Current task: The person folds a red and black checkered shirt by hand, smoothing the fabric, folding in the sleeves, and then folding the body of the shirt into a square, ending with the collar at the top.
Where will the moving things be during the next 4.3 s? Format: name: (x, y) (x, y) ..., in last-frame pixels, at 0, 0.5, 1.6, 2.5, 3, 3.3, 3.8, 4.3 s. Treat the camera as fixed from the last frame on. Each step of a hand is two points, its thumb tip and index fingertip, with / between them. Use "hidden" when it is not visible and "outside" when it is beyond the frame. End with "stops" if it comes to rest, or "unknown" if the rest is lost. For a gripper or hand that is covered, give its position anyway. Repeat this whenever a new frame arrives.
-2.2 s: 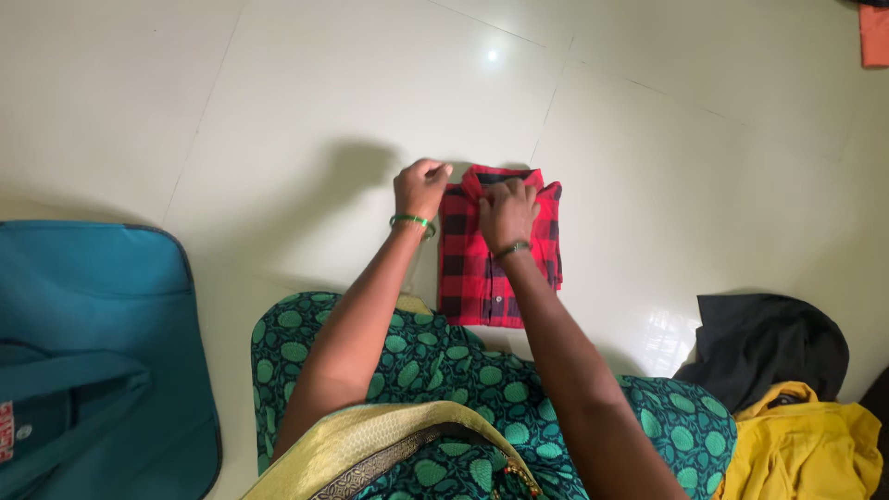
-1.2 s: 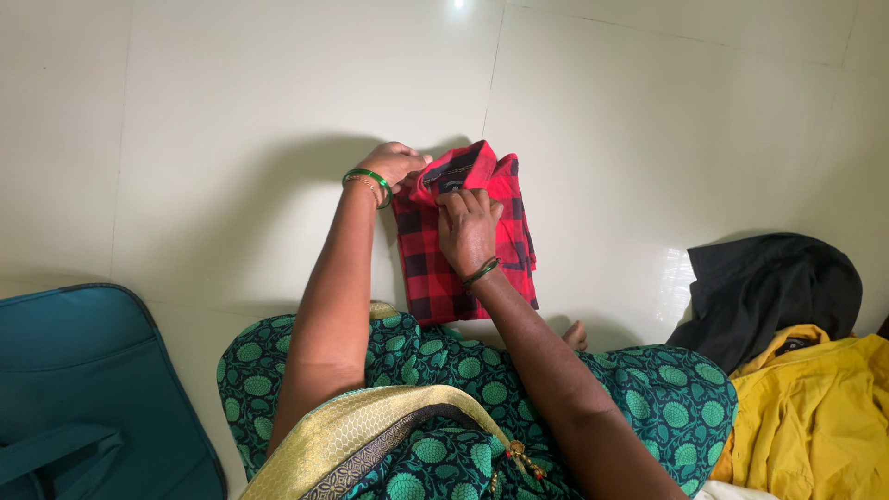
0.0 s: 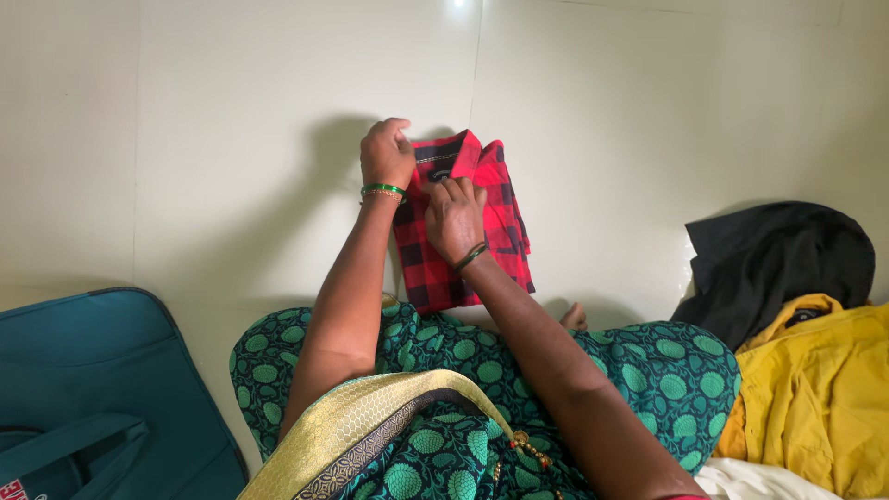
red and black checkered shirt: (458, 226) (471, 259) stops
left hand: (399, 137)/(404, 122) (460, 255)/(450, 215) (457, 341)/(437, 322) (501, 341)/(478, 334) (508, 341)/(492, 333) (519, 350)/(519, 331) (542, 370)/(531, 348) (523, 377)/(518, 361)
right hand: (434, 204)/(426, 189) (490, 237)/(502, 201) (634, 319)/(707, 291) (607, 327)/(689, 306) (621, 347)/(728, 348) (659, 380)/(791, 429) (783, 386)/(868, 393) (682, 232)/(704, 212)

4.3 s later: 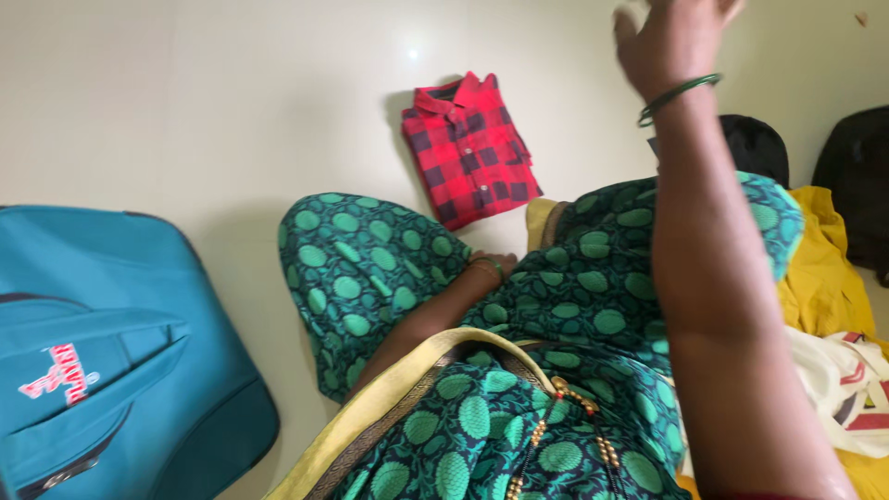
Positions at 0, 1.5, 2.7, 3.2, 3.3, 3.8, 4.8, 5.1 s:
red and black checkered shirt: (469, 154) (451, 124) (434, 114) (440, 112) (438, 105) (438, 105) (437, 107) (441, 113)
left hand: (518, 275)/(510, 268) (477, 171)/(470, 140) (427, 33)/(431, 34) (450, 39)/(450, 3) (477, 72)/(477, 35) (483, 69)/(448, 33) (483, 166)/(461, 136) (452, 152)/(424, 123)
right hand: (635, 21)/(647, 5) (524, 157)/(531, 155) (507, 129)/(509, 129) (511, 114)/(517, 95) (499, 116)/(505, 79) (468, 155)/(480, 107) (468, 159)/(481, 113) (469, 160)/(486, 114)

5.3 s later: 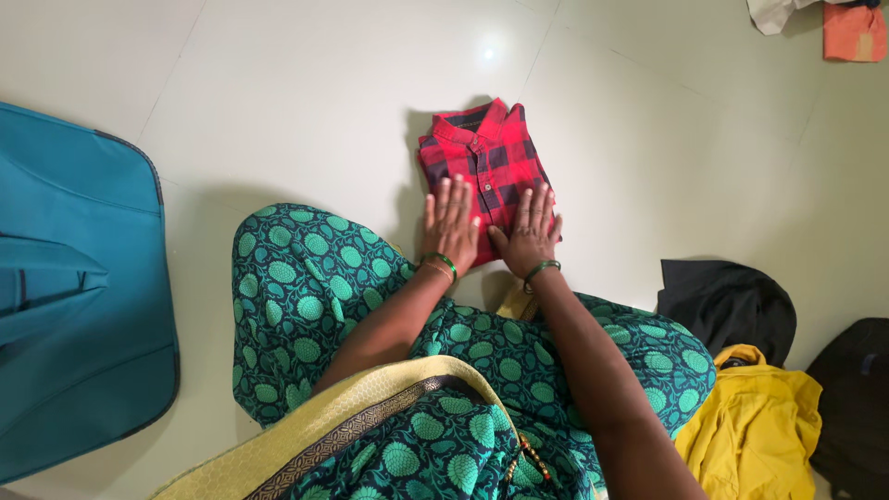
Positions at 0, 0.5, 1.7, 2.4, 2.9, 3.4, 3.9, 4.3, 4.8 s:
left hand: (475, 218)/(461, 182) (482, 194)/(460, 159) (474, 224)/(475, 187) (506, 254)/(510, 233) (501, 252)/(518, 222) (503, 262)/(515, 231) (492, 263)/(501, 220) (476, 238)/(451, 195) (434, 218)/(399, 186)
right hand: (489, 232)/(527, 194) (468, 245)/(510, 196) (464, 243)/(499, 193) (477, 166)/(491, 133) (500, 124)/(511, 96) (517, 188)/(532, 159) (510, 207)/(538, 176) (541, 210)/(579, 197) (523, 199)/(539, 185)

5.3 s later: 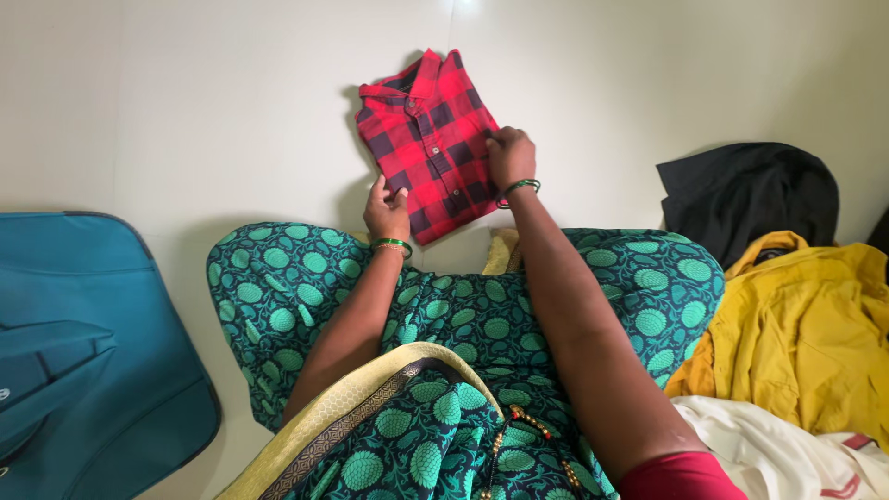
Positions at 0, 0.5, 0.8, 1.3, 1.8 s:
red and black checkered shirt: (435, 147) (433, 146) (438, 143) (450, 160) (464, 168)
left hand: (405, 192)/(382, 177) (398, 187)/(379, 170) (402, 185)/(369, 165) (420, 168)/(397, 166) (441, 182)/(430, 163)
right hand: (491, 140)/(497, 137) (493, 139)/(498, 141) (495, 135)/(514, 124) (483, 155)/(493, 148) (493, 164)/(507, 143)

